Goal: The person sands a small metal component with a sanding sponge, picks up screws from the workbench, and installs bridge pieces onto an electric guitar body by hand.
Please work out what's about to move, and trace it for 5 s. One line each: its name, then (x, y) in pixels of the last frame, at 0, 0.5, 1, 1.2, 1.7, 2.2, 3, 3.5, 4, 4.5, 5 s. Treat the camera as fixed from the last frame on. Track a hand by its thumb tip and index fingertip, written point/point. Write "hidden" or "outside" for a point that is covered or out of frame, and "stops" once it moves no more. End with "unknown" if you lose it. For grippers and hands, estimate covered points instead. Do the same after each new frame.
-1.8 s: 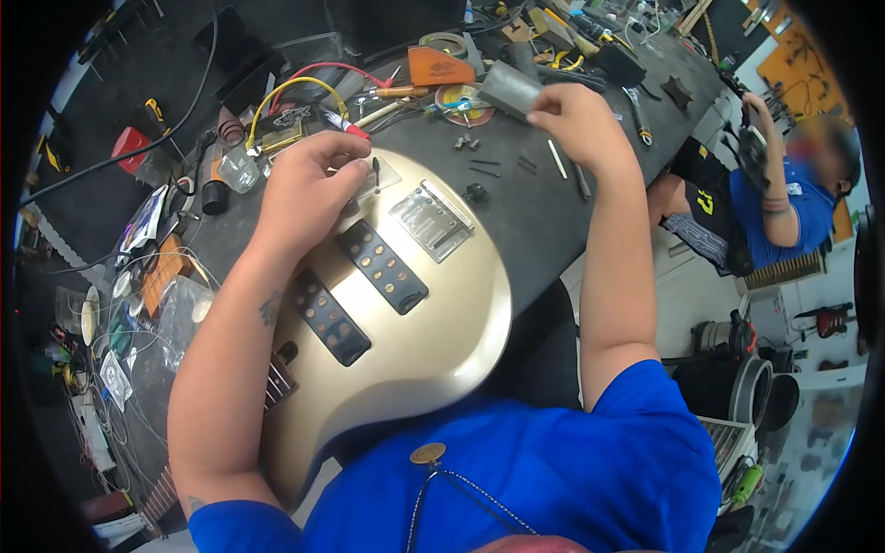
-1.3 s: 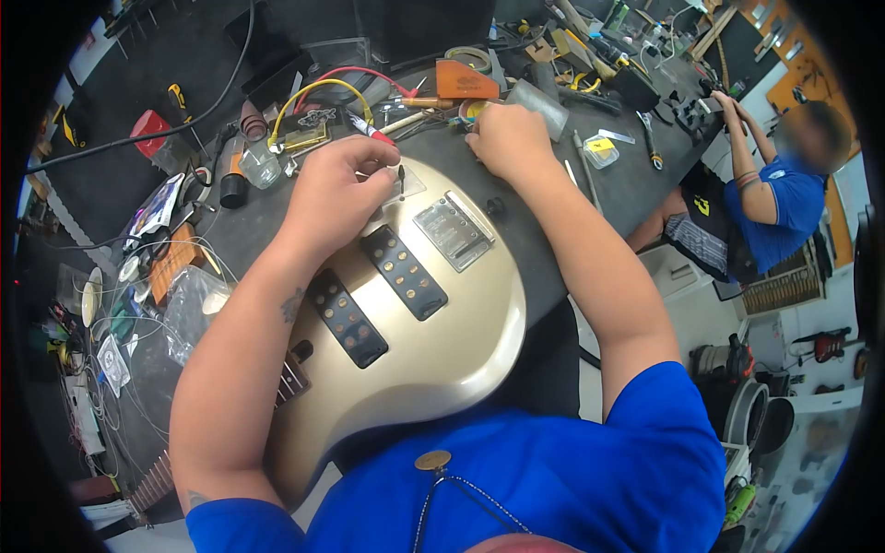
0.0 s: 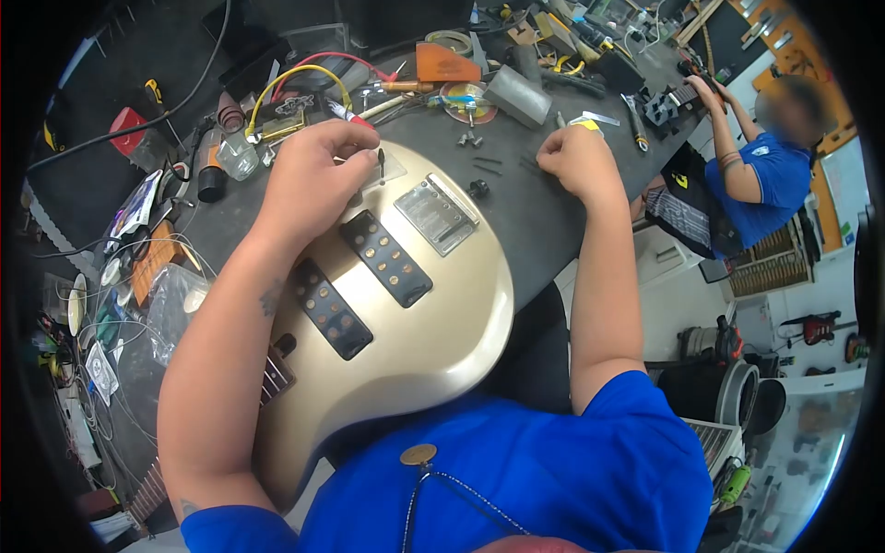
left hand: (365, 158)/(373, 142) (365, 152)/(373, 139) (366, 154)/(373, 144) (368, 156)/(374, 143) (370, 156)/(374, 143) (367, 155)/(372, 142) (355, 160)/(370, 142) (367, 166)/(379, 151) (371, 164)/(378, 151) (344, 148)/(370, 127) (349, 137)/(365, 122)
right hand: (545, 163)/(545, 161) (477, 108)/(479, 101) (444, 111)/(447, 110) (442, 117)/(445, 111) (434, 124)/(439, 122) (533, 136)/(537, 132) (541, 164)/(548, 162) (531, 173)/(540, 176) (531, 167)/(541, 173) (531, 163)/(540, 168) (561, 153)/(564, 152)

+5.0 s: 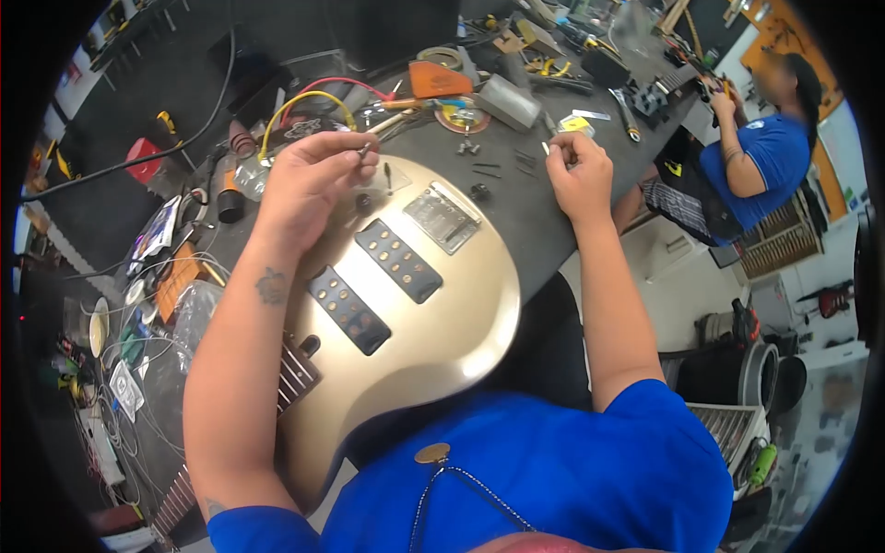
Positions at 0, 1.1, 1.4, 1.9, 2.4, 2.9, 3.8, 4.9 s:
gray-green sanding sponge: (507, 102) (507, 102) (507, 102) (490, 56) (364, 122) (369, 128) (376, 103) (391, 79)
small metal bridge saddle: (366, 149) (372, 152) (364, 144) (368, 139) hidden hidden (337, 126) (341, 126)
left hand: (356, 153)/(369, 139) (359, 161)/(369, 139) (360, 152)/(366, 141) (357, 142)/(365, 135) (341, 132)/(351, 125) (343, 133)/(352, 128) (324, 131)/(332, 123) (329, 133)/(331, 121)
right hand: (552, 151)/(555, 150) (530, 176)/(535, 177) (530, 137)/(535, 129) (473, 84)/(481, 40) (389, 151)/(342, 117) (392, 153)/(349, 118) (383, 144)/(347, 89) (398, 120)/(364, 72)

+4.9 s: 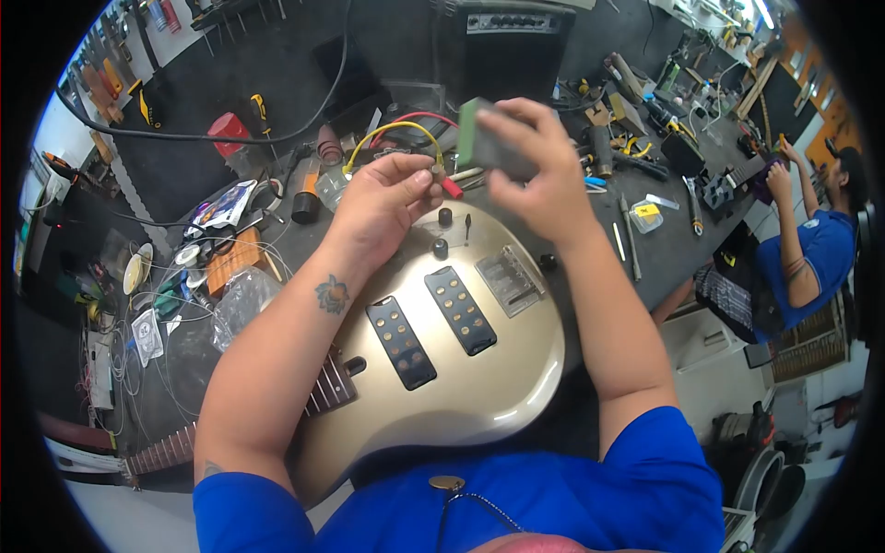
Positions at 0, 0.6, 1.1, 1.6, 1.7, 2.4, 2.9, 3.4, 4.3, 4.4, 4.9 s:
gray-green sanding sponge: (495, 140) (457, 175) (461, 174) (470, 165) (458, 166) (497, 146) (478, 158) (478, 158) (481, 157) (490, 149) (553, 138)
small metal bridge saddle: (437, 170) hidden hidden hidden hidden (449, 186) (440, 177) (439, 177) (442, 192) (441, 187) (443, 194)
left hand: (425, 173)/(428, 162) (428, 174)/(430, 167) (430, 176)/(433, 169) (425, 182)/(429, 175) (423, 179)/(425, 171) (436, 190)/(440, 179) (435, 183)/(437, 178) (436, 181)/(436, 177) (445, 204)/(437, 191) (444, 201)/(434, 190) (440, 206)/(426, 197)
right hand: (492, 180)/(472, 126) (473, 207)/(432, 161) (471, 208)/(436, 164) (483, 198)/(442, 152) (476, 199)/(436, 153) (505, 178)/(481, 127) (495, 186)/(464, 141) (483, 195)/(450, 151) (491, 190)/(464, 140) (494, 184)/(467, 137) (550, 152)/(548, 116)

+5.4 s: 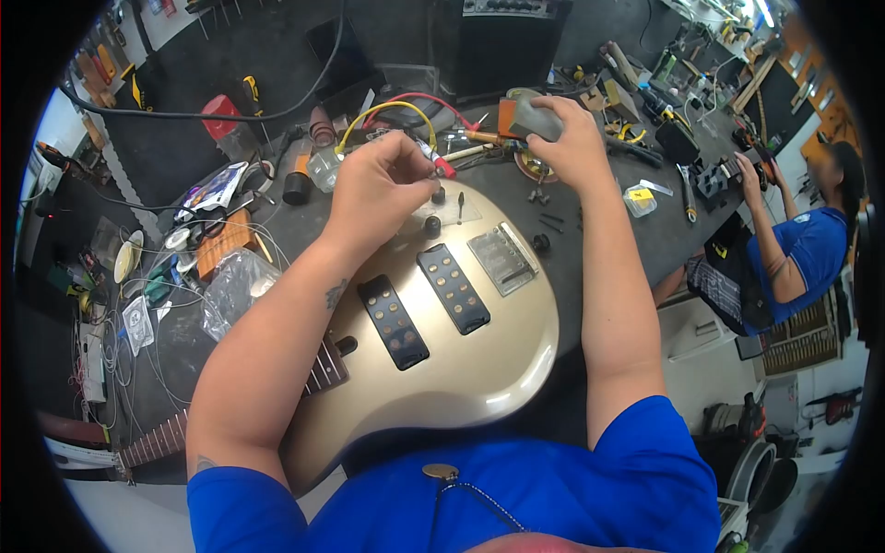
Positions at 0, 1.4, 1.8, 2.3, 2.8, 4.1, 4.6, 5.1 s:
gray-green sanding sponge: (538, 120) (572, 133) stops
small metal bridge saddle: (434, 174) (448, 190) (444, 187) (480, 217) (522, 253) hidden hidden hidden
left hand: (432, 185)/(423, 174) (438, 186)/(449, 181) (440, 194)/(448, 180) (442, 192)/(450, 184) (513, 265)/(515, 252) (484, 288)/(488, 275) (501, 287)/(503, 279) (516, 277)/(512, 271)
right hand: (532, 138)/(535, 102) (577, 119)/(579, 107) (592, 188)/(595, 186) (583, 228)/(586, 219) (535, 269)/(538, 252) (555, 290)/(536, 262) stops

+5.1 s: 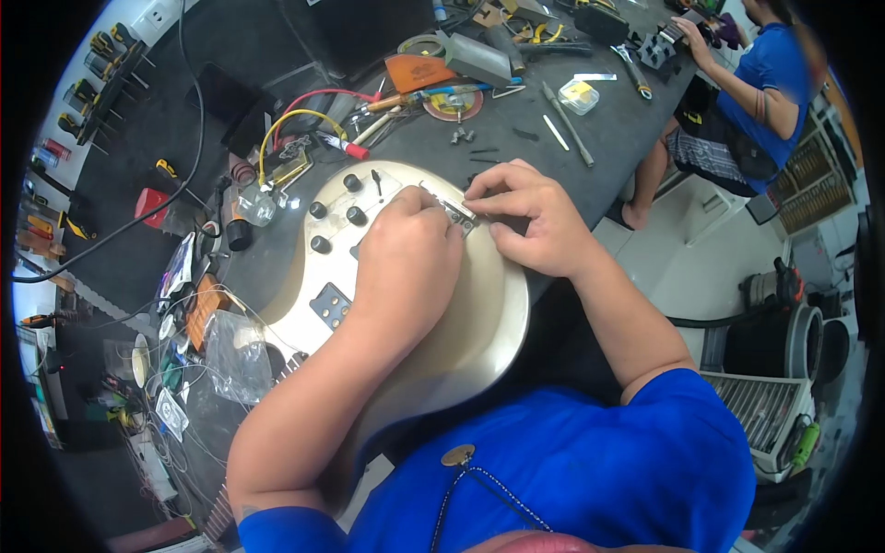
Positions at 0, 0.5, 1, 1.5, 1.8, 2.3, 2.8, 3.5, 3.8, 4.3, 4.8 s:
left hand: (452, 233)/(447, 227) (386, 196)/(390, 179) (439, 149)/(442, 136) (447, 161)/(448, 137) (442, 159)/(443, 136) stops
right hand: (498, 232)/(469, 210) (518, 148)/(512, 133) (513, 156)/(518, 154) (509, 163)/(513, 155) (487, 193)/(483, 162) (489, 203)/(468, 180) (488, 156)/(488, 149) (502, 139)/(494, 131) (504, 140)/(498, 134) (503, 144)/(503, 140) (509, 158)/(508, 152)

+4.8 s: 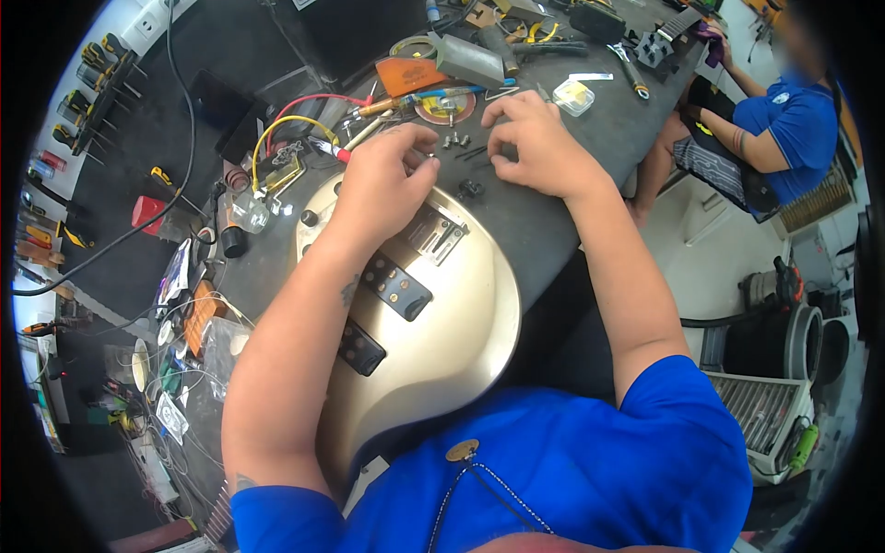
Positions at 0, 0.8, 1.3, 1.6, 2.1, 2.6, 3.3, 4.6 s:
left hand: (430, 163)/(430, 140) (432, 163)/(433, 142) (430, 161)/(432, 137) (427, 159)/(430, 137) (414, 162)/(416, 146) (423, 248)/(413, 253) (335, 221)/(322, 215) (337, 212)/(324, 216)
right hand: (502, 162)/(500, 156) (498, 146)/(491, 139) (498, 155)/(492, 147) (502, 151)/(494, 140) (473, 217)/(464, 205) (467, 221)/(462, 214) (480, 198)/(473, 193) (451, 173)/(441, 167)

